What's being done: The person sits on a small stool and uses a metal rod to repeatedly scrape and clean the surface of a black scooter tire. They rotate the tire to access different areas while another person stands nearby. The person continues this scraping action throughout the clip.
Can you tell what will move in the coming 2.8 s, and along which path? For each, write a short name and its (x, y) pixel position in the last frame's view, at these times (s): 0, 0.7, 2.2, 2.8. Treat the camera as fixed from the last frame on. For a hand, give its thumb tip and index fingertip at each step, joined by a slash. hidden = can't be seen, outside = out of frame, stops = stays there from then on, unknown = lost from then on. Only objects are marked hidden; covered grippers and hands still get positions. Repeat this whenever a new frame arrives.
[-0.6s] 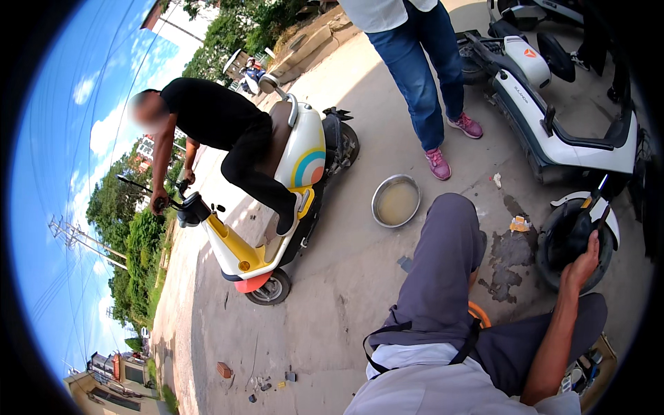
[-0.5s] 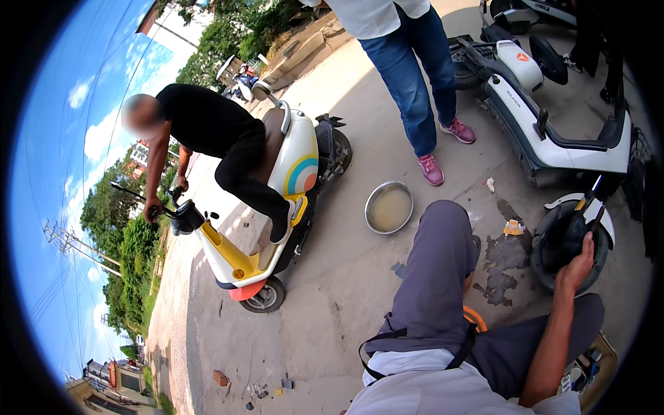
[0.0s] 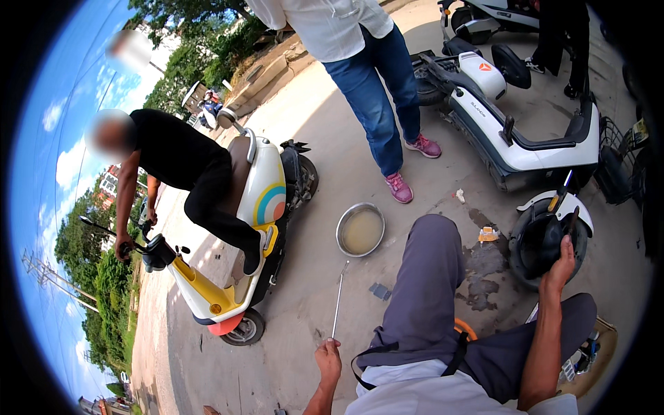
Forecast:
rusty metal rasp rod: (573, 225) hidden (559, 249) (565, 249)
silver T-handle socket wrench: (338, 302) (574, 236) (553, 300) hidden
black rubber inner tube: (538, 244) (538, 244) (526, 266) (530, 256)
left hand: (330, 339)/(339, 347) (530, 254)/(515, 257) (518, 259)/(519, 261) (528, 263)/(534, 255)
right hand: (568, 237)/(561, 233) (535, 223)/(526, 230) (546, 262)/(535, 269) (545, 285)/(558, 270)

